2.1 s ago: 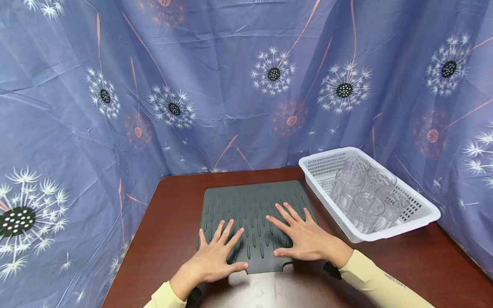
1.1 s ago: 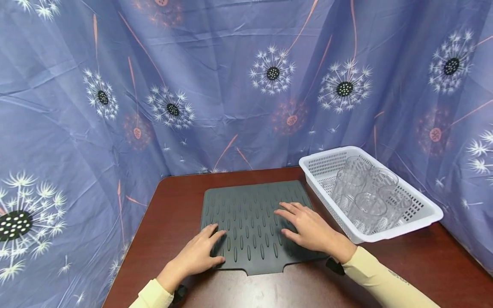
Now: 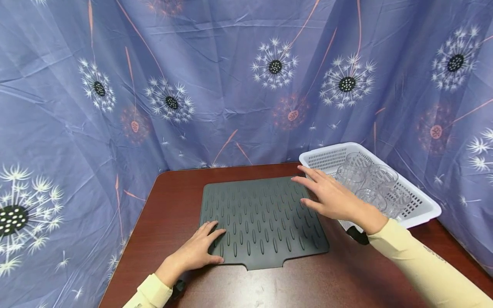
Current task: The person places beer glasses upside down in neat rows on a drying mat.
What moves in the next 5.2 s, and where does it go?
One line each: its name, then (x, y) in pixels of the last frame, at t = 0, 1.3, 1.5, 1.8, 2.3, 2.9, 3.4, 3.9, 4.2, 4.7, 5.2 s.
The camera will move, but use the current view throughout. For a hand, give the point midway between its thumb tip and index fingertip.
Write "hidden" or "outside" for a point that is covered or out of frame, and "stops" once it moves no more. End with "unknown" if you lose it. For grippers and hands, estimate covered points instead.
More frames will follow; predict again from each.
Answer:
clear beer glass: (351, 168) (351, 168) (351, 168) (351, 168) (351, 168) (350, 168) (349, 168) (350, 165) (350, 161) (354, 148) (356, 145)
right hand: (302, 189) (340, 154) (342, 152) (346, 152) (353, 158) (351, 158) (351, 158) (354, 151) (354, 145) (357, 134) (362, 132)

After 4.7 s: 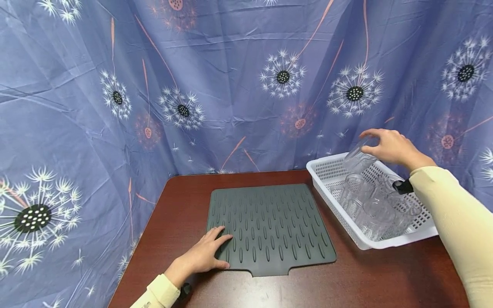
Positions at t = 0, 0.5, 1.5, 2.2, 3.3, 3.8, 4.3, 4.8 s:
clear beer glass: (360, 157) (361, 154) (332, 165) (317, 176) (296, 193) (285, 197) (280, 202) (274, 204)
right hand: (365, 142) (369, 140) (348, 152) (338, 164) (321, 180) (310, 187) (302, 190) (296, 192)

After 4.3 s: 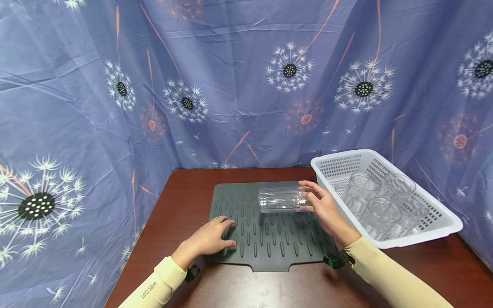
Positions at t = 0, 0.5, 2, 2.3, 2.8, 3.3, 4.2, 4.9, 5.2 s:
clear beer glass: (283, 199) (276, 201) (264, 203) (261, 201) (252, 198) (242, 194) (231, 191) (226, 188) (224, 187)
left hand: (240, 233) (253, 208) (255, 199) (252, 196) (244, 190) (238, 184) (233, 179) stops
right hand: (306, 188) (299, 190) (287, 192) (285, 189) (289, 190) (306, 184) (324, 180) (334, 181) (341, 180)

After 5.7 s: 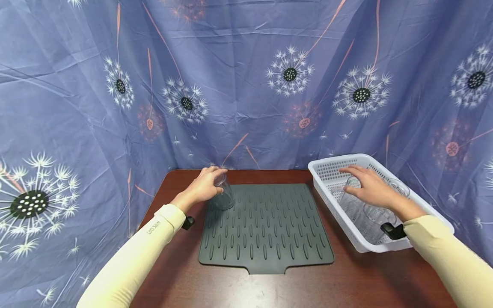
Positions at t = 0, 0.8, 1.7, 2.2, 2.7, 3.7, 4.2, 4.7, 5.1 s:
clear beer glass with handle: (353, 197) (353, 197) (354, 194) (353, 194) (353, 194) (351, 194) (352, 191) (354, 188) (358, 183)
left hand: (230, 180) (235, 178) (237, 176) (236, 177) (235, 184) (245, 223) (244, 239) (243, 245) (242, 245)
right hand: (346, 179) (347, 177) (351, 188) (352, 188) (353, 189) (355, 186) (356, 182) (360, 177) (367, 170)

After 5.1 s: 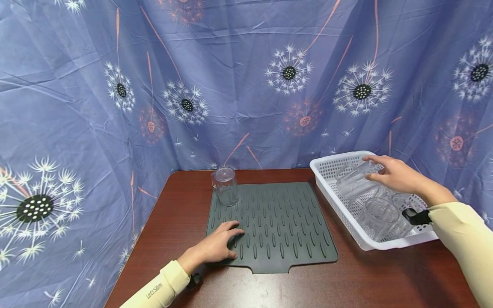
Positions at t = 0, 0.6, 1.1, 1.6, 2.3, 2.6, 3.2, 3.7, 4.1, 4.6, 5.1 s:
clear beer glass with handle: (357, 181) (355, 174) (343, 174) (330, 180) (311, 193) (302, 198) (293, 204) (287, 208) (284, 211) (281, 212) (276, 213)
left hand: (245, 244) (245, 245) (245, 245) (245, 245) (247, 245) (247, 245) (247, 245) (253, 237) (257, 232) (260, 220) (263, 212)
right hand: (369, 168) (372, 163) (364, 165) (350, 171) (332, 184) (324, 189) (314, 196) (309, 200) (304, 202) (300, 204) (296, 205)

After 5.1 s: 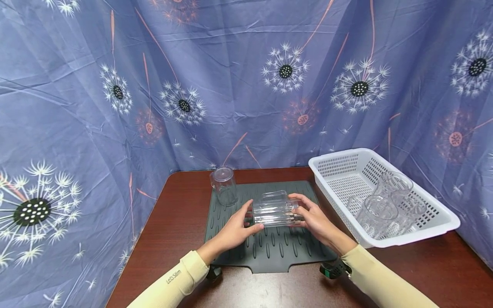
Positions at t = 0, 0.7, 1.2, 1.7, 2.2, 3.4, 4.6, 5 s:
clear beer glass with handle: (275, 212) (273, 212) (271, 210) (269, 208) (267, 208) (263, 206) (259, 197) (259, 193)
left hand: (262, 211) (261, 207) (261, 206) (261, 203) (260, 202) (259, 197) (258, 188) (259, 184)
right hand: (294, 203) (291, 204) (291, 204) (290, 204) (298, 204) (339, 198) (359, 205) (362, 208)

